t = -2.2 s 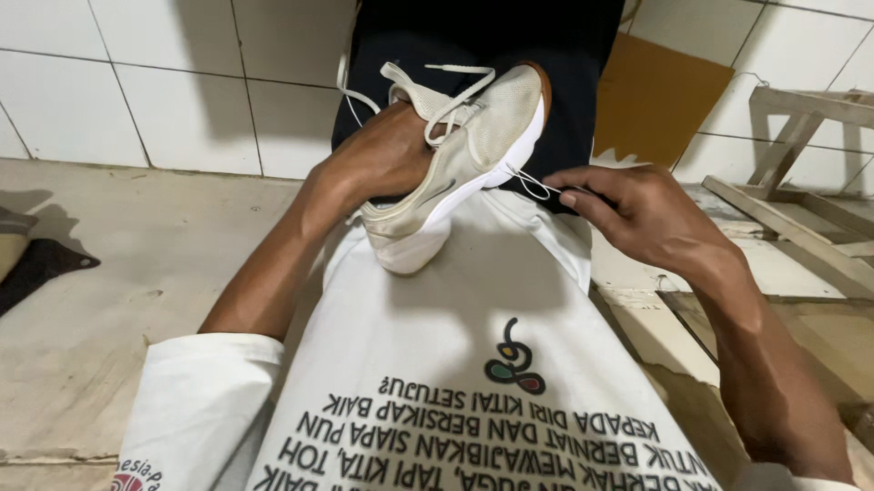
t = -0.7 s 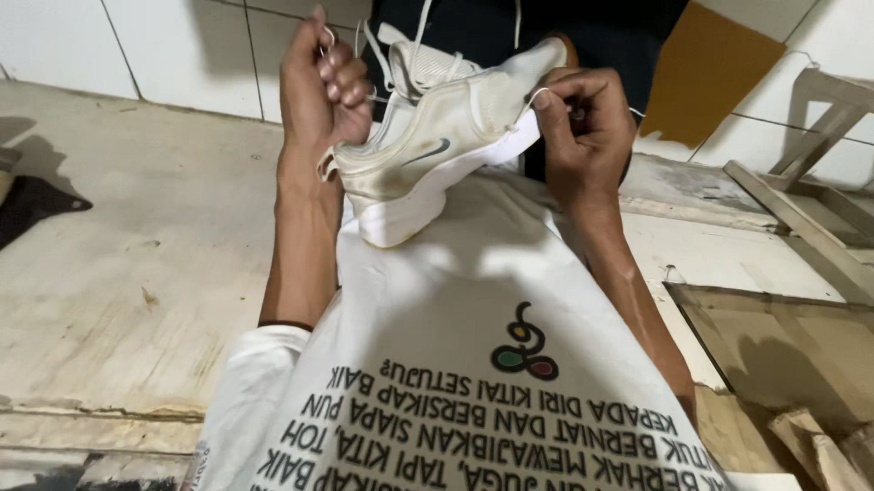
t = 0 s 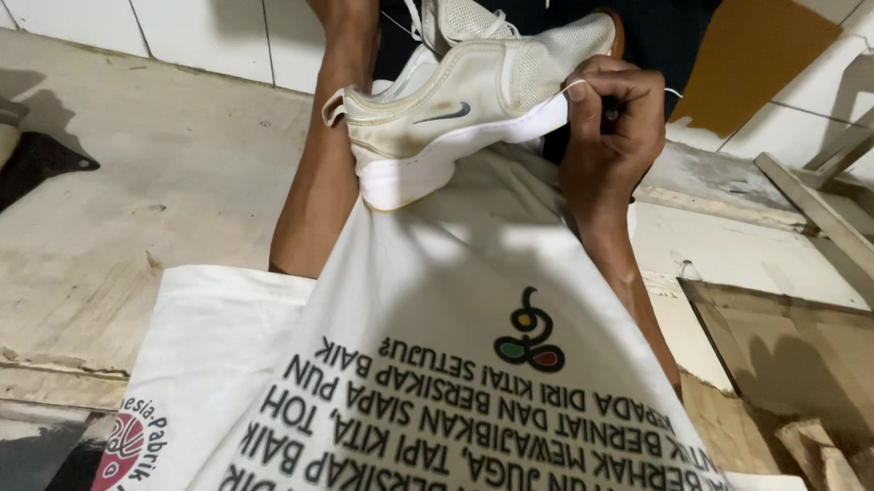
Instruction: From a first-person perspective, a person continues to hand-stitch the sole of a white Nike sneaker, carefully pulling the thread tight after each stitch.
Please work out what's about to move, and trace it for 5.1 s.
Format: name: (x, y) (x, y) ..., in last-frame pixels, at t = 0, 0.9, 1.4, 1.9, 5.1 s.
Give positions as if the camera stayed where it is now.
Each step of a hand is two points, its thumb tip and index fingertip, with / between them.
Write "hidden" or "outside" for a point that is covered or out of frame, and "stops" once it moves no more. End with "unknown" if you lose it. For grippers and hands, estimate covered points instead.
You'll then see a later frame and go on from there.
white Nike sneaker: (464, 109) outside outside outside outside
white stitching thread: (571, 86) outside outside outside hidden
left hand: outside (404, 49)/outside outside outside outside
right hand: (585, 86)/(591, 97) (773, 4)/(775, 16) (754, 1)/(750, 10) outside/(751, 1) outside

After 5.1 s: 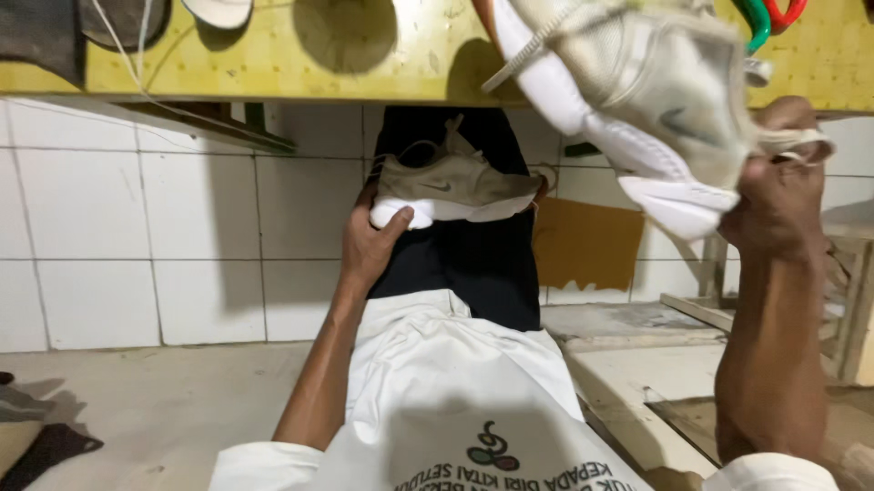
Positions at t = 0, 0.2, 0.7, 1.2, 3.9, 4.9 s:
white Nike sneaker: (453, 188) (454, 188) (455, 188) (457, 186) (461, 208) (465, 267)
white Nike sneaker: (635, 95) (617, 99) (614, 84) (620, 75) hidden hidden
left hand: (409, 213)/(394, 185) (409, 215)/(393, 189) (410, 213)/(397, 185) (413, 214)/(398, 188) (418, 247)/(387, 214) (461, 309)/(445, 280)
right hand: (717, 173)/(743, 135) (730, 167)/(746, 148) (737, 153)/(746, 138) (738, 140)/(745, 120) (702, 164)/(702, 134) (501, 233)/(502, 209)

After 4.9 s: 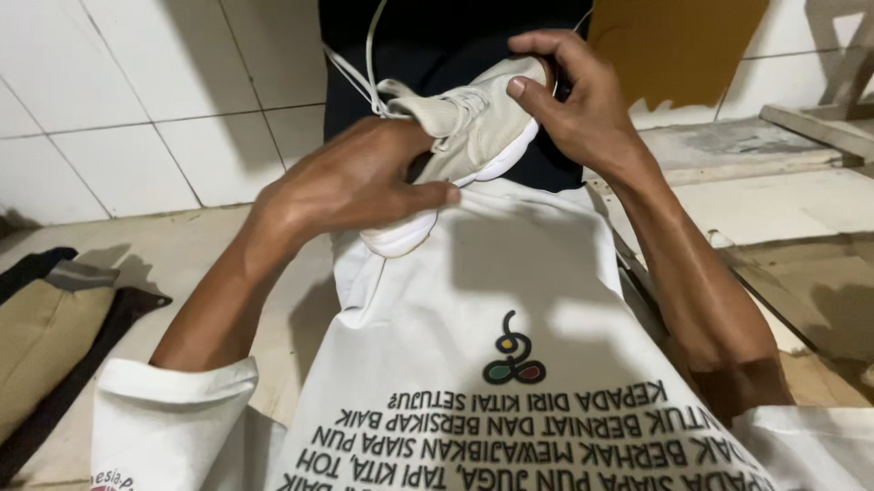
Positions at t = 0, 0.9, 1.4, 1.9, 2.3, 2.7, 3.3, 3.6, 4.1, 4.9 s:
white Nike sneaker: (464, 147) (466, 150) (472, 141) (459, 143) (454, 144) (461, 129) (447, 145) (462, 130) (453, 138) (443, 137)
wooden-handled stitching awl: hidden hidden (589, 197) (578, 208) (596, 158) (560, 120) (516, 84) (536, 103) (566, 133) (529, 144)
left hand: (458, 206)/(438, 170) (471, 189)/(476, 150) (468, 257)/(456, 221) (466, 236)/(454, 221) (476, 232)/(462, 193) (452, 223)/(442, 147) (444, 217)/(423, 201) (467, 231)/(443, 142) (461, 184)/(441, 171) (450, 174)/(460, 119)
right hand: (516, 89)/(516, 51) (681, 137)/(693, 113) (593, 177)/(601, 152) (564, 214)/(572, 181) (583, 164)/(583, 138) (527, 127)/(530, 90) (478, 87)/(516, 113) (477, 57)/(524, 79) (558, 152)/(555, 118) (531, 157)/(514, 138)

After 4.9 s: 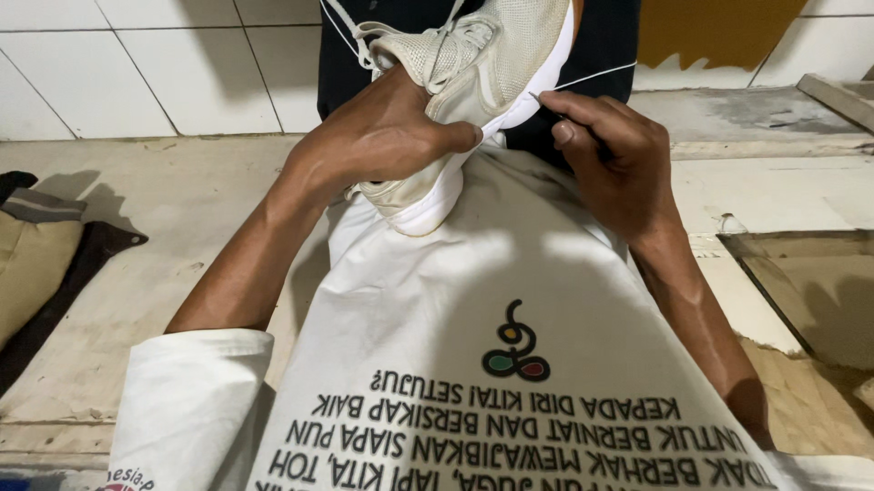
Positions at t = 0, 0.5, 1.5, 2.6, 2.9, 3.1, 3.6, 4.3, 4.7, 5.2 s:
white Nike sneaker: (471, 93) (478, 94) (477, 111) (469, 125) (462, 120) (452, 120) (438, 116) (460, 119) (457, 127) (457, 136)
wooden-handled stitching awl: (565, 115) (569, 117) (547, 133) (564, 138) (551, 157) (544, 160) (527, 173) (542, 145) (537, 152) (542, 157)
white stitching thread: (594, 75) (594, 75) (598, 100) (394, 124) (349, 167) (329, 191) (567, 90) (588, 89) (585, 96) (573, 99)
left hand: (476, 140)/(491, 72) (484, 142)/(500, 66) (473, 159)/(486, 135) (370, 147)/(353, 132) (315, 182)/(309, 193) (284, 197)/(299, 208) (384, 190)/(371, 209) (475, 135)/(487, 111) (478, 145)/(487, 134) (481, 158)/(472, 153)
right hand: (565, 131)/(548, 105) (567, 132)/(553, 107) (554, 138)/(550, 148) (541, 145)/(554, 137) (532, 157)/(543, 151) (520, 164)/(533, 152) (513, 184)/(522, 169) (520, 150)/(525, 139) (515, 151)/(519, 144) (520, 158)/(523, 154)

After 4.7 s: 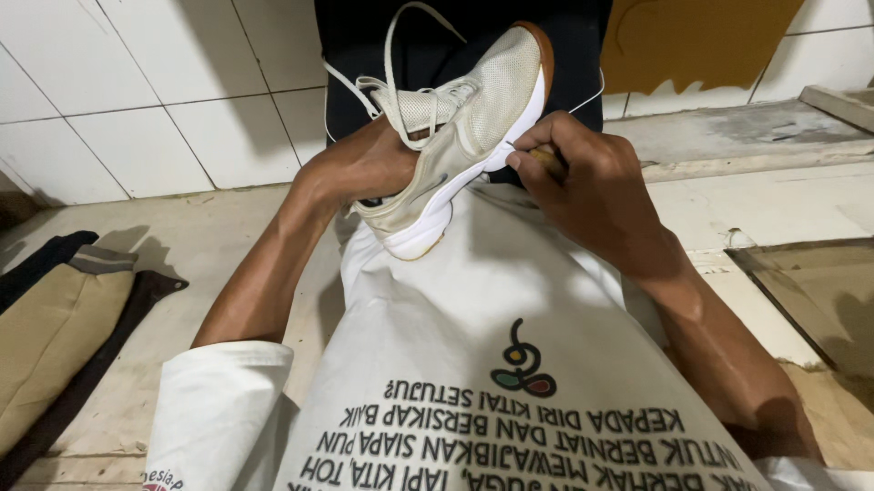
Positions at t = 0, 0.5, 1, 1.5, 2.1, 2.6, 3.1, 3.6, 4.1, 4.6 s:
white Nike sneaker: (459, 143) (461, 151) (472, 139) (481, 135) (494, 125) (508, 122) (504, 115) (501, 114) (503, 114) (491, 121)
wooden-handled stitching awl: (542, 160) (548, 164) (564, 145) (569, 148) hidden hidden (577, 141) (564, 139) (625, 129) (630, 170)
white stitching thread: (584, 104) (574, 105) (599, 91) (600, 91) (595, 92) (596, 98) (574, 110) (563, 119) (587, 119) (568, 122)
left hand: (480, 160)/(489, 147) (484, 170)/(476, 165) (470, 162)/(484, 149) (482, 155)/(484, 150) (496, 155)/(512, 121) (509, 144)/(512, 142) (472, 141)/(460, 140) (468, 146)/(472, 132) (502, 114)/(495, 110) (464, 122)/(464, 125)
right hand: (519, 161)/(523, 153) (527, 165)/(529, 161) (533, 144)/(539, 149) (538, 148)/(549, 143) (545, 149)/(549, 62) (555, 148)/(562, 91) (548, 138)/(598, 66) (550, 144)/(575, 68) (635, 148)/(630, 134) (603, 179)/(611, 121)

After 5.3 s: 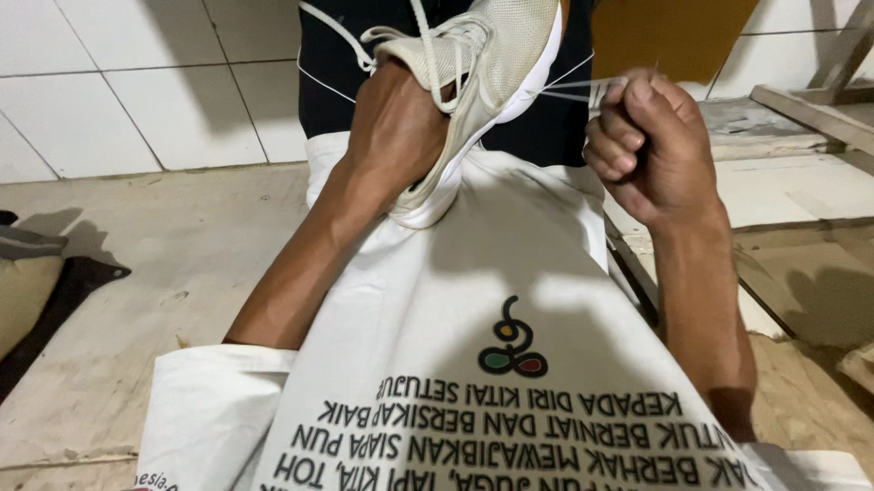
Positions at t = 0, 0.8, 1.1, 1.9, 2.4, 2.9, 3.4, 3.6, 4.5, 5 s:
white Nike sneaker: (475, 95) (457, 104) (460, 110) (456, 103) (450, 92) (454, 93) (452, 103) (451, 101) (411, 118) (429, 120)
wooden-handled stitching awl: (642, 93) (603, 110) (603, 93) (601, 40) (800, 119) hidden hidden hidden hidden hidden
white stitching thread: (574, 89) (539, 103) (516, 75) (553, 39) (591, 87) (534, 86) (533, 119) (532, 102) (499, 79) (519, 80)
left hand: (462, 99)/(455, 97) (426, 119)/(431, 110) (457, 119)/(446, 111) (368, 141)/(381, 144) (405, 127)/(399, 117) (437, 149)/(401, 166) (430, 160)/(381, 173) (436, 156)/(384, 155) (338, 106)/(311, 128) (287, 82)/(251, 51)
right hand: (631, 92)/(611, 115) (569, 96)/(577, 109) (528, 47)/(538, 54) (575, 20)/(572, 22) (844, 82)/(851, 97) (675, 59)/(665, 46) (560, 140)/(560, 131) (542, 100)/(559, 89) (507, 78)/(521, 81) (522, 78)/(538, 78)

